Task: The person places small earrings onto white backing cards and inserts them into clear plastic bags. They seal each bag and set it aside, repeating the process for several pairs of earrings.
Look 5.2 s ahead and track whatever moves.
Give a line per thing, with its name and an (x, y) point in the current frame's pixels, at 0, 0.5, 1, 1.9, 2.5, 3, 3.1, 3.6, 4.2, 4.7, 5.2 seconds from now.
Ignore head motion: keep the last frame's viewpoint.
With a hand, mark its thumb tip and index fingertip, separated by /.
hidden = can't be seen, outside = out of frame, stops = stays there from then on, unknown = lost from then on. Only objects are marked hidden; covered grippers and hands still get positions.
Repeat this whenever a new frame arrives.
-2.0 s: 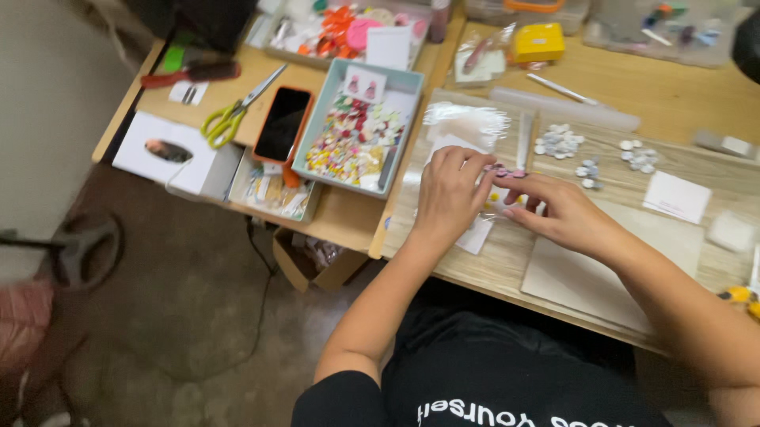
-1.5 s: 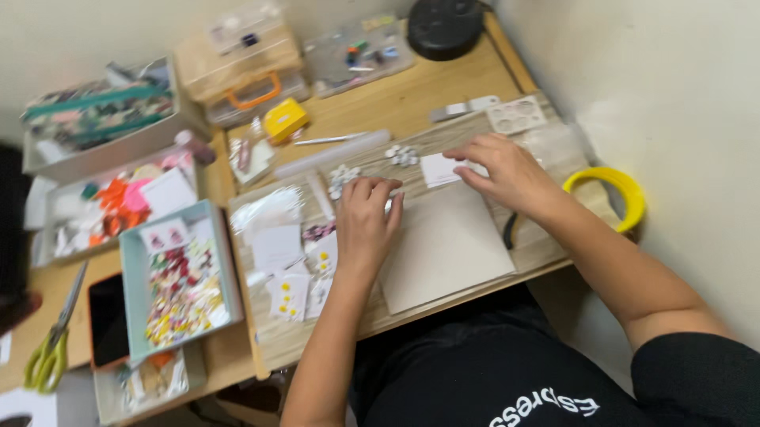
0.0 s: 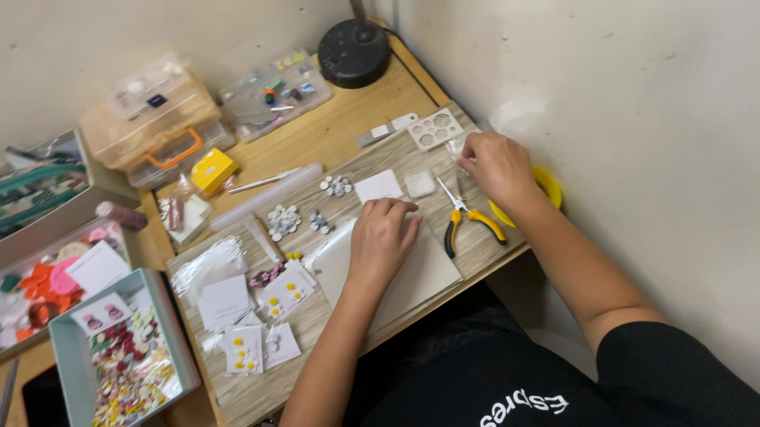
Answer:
clear plastic bag: (457, 148) (303, 237) (285, 269) (306, 264) (301, 263) (320, 259) (321, 259) (316, 269) (318, 269) (326, 266) (336, 259)
left hand: (416, 218)/(412, 210) (273, 238)/(306, 220) (273, 274)/(269, 265) (305, 276)/(310, 264) (304, 269)/(311, 266) (301, 272)/(304, 273) (306, 273)/(306, 275) (303, 263)/(308, 250) (298, 270)/(303, 256) (300, 275)/(301, 262) (288, 266)/(299, 256)
right hand: (464, 160)/(473, 159) (323, 246)/(316, 248) (298, 263)/(291, 240) (310, 256)/(305, 258) (307, 269)/(304, 263) (334, 235)/(338, 235) (334, 240)/(339, 240) (325, 258)/(314, 269) (322, 261)/(324, 254) (334, 238)/(344, 243) (340, 237)/(346, 238)

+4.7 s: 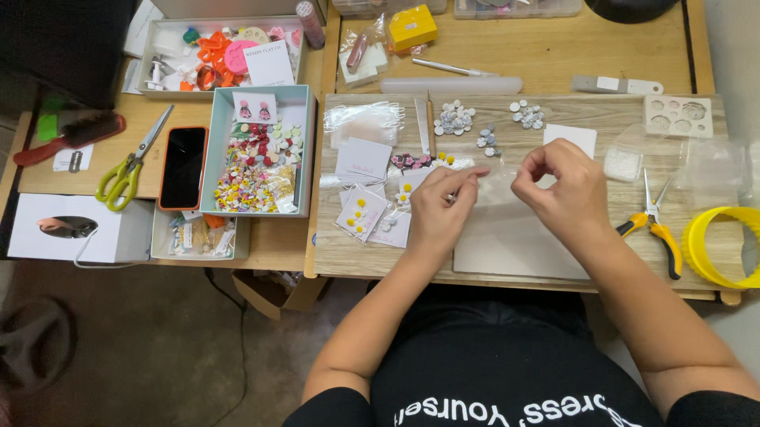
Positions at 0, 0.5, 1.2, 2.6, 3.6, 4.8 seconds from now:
clear plastic bag: (498, 187) (509, 187) (512, 186) (493, 189) (493, 183) (457, 187)
left hand: (472, 180)/(478, 169) (465, 166)/(478, 163) (496, 193)/(507, 173) (490, 202)/(483, 199) (481, 179)/(466, 153) (441, 155)/(440, 129)
right hand: (519, 166)/(528, 176) (530, 169)/(537, 173) (523, 179)/(523, 184) (506, 197)/(506, 191) (512, 183)/(506, 177) (455, 244)/(451, 200)

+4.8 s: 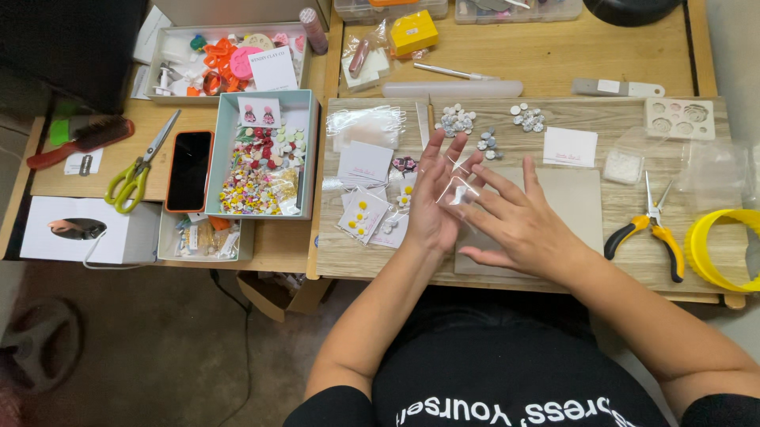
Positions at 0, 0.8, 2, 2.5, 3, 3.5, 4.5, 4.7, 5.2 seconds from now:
clear plastic bag: (458, 190) (442, 182) (367, 186) (379, 180) (414, 180) (440, 180) (452, 186) (453, 188) (464, 191)
white card with yellow flower earrings: (407, 192) hidden (421, 190) (450, 185) (492, 190) (495, 186) (482, 197) (473, 202) (468, 195)
left hand: (442, 158)/(442, 133) (422, 160)/(422, 137) (334, 160)/(333, 133) (358, 158)/(356, 131) (386, 151)/(390, 126) (405, 143)/(421, 138) (423, 139)/(437, 149) (420, 137)/(437, 152) (437, 139)/(454, 152)
right hand: (456, 246)/(452, 203) (456, 244)/(444, 212) (444, 203)/(430, 173) (474, 188)/(473, 176) (517, 198)/(510, 177) (516, 195)/(519, 177) (506, 199)/(501, 203) (494, 212)/(488, 214) (483, 213)/(479, 212)

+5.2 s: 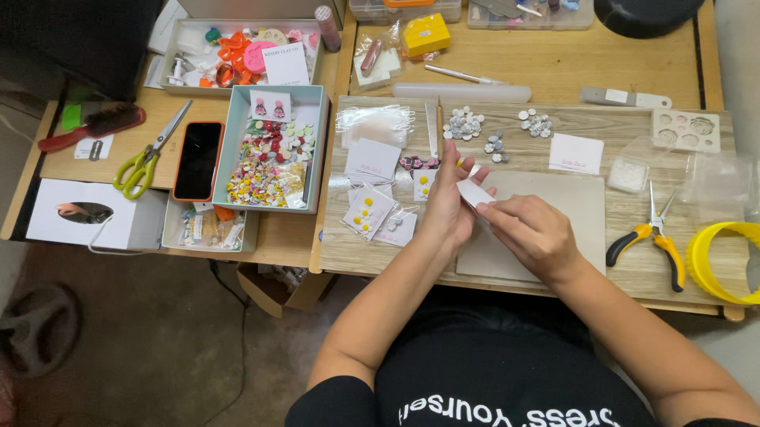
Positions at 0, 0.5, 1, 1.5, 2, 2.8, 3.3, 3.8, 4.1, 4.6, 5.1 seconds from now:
clear plastic bag: (470, 192) (529, 174) (531, 158) (533, 170) (526, 184) (527, 181) (529, 191) stops
white card with yellow flower earrings: (475, 195) (523, 174) (522, 157) (528, 170) (518, 184) (518, 180) (524, 191) (520, 192) (518, 191) (519, 190) (513, 191)
left hand: (446, 139)/(461, 154) (474, 159)/(486, 155) (481, 168)/(486, 143) (485, 171)/(489, 142) (486, 168)/(496, 148) (484, 169)/(493, 158) (485, 170)/(502, 160) (486, 169)/(508, 164) (492, 175)/(511, 165) (509, 190)/(521, 169) (506, 188)/(510, 181)
right hand: (488, 214)/(484, 212) (550, 174)/(566, 166) (559, 175)/(565, 175) (564, 179)/(571, 191) (553, 190)/(562, 199) (557, 192)/(564, 182) (557, 194)/(557, 188) (557, 196)/(559, 211) (553, 194)/(556, 201) (558, 193)/(556, 210) (567, 175)/(563, 157)

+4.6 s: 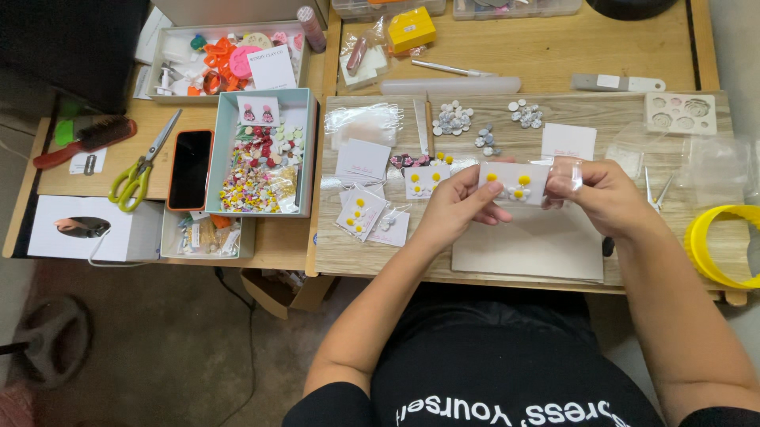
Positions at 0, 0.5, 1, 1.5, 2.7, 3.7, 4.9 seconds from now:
clear plastic bag: (520, 183) (515, 184) (514, 197) (503, 205) (518, 213) (517, 203) (497, 203)
white card with yellow flower earrings: (511, 183) (504, 184) (511, 198) (503, 206) (518, 218) (517, 204) (497, 204)
left hand: (499, 184)/(511, 162) (496, 181)/(501, 174) (503, 192)/(504, 161) (499, 181)/(509, 166) (487, 188)/(499, 188) (492, 189)/(494, 181) (483, 186)/(494, 183)
right hand: (551, 184)/(550, 201) (559, 165)/(555, 147) (546, 186)/(540, 180) (529, 182)/(520, 172) (550, 179)/(544, 185) (539, 183)/(538, 175) (518, 195)/(514, 191)

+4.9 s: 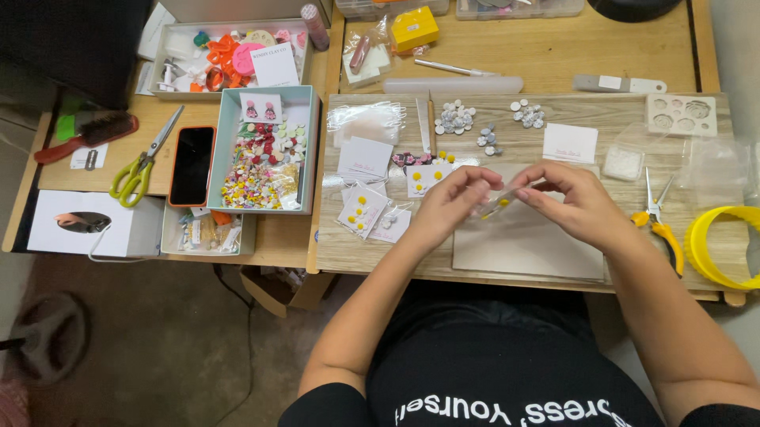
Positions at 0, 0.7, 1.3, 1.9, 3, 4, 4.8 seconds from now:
clear plastic bag: (499, 202) (479, 221) (424, 192) (388, 224) hidden (385, 241) (385, 241)
white card with yellow flower earrings: (499, 203) (479, 221) (424, 192) (388, 224) hidden (385, 243) (385, 243)
clear plastic bag: hidden hidden hidden hidden hidden (751, 159) (753, 136)
left hand: (485, 185)/(496, 182) (480, 197)/(483, 193) (413, 179)/(409, 171) (377, 205)/(371, 189) (418, 190)/(409, 180) (599, 199)/(603, 178) (597, 193)/(596, 178)
right hand: (519, 194)/(515, 190) (500, 216)/(486, 191) (450, 199)/(438, 165) (407, 219)/(412, 210) (435, 211)/(434, 196) (681, 185)/(712, 163) (731, 147)/(743, 126)

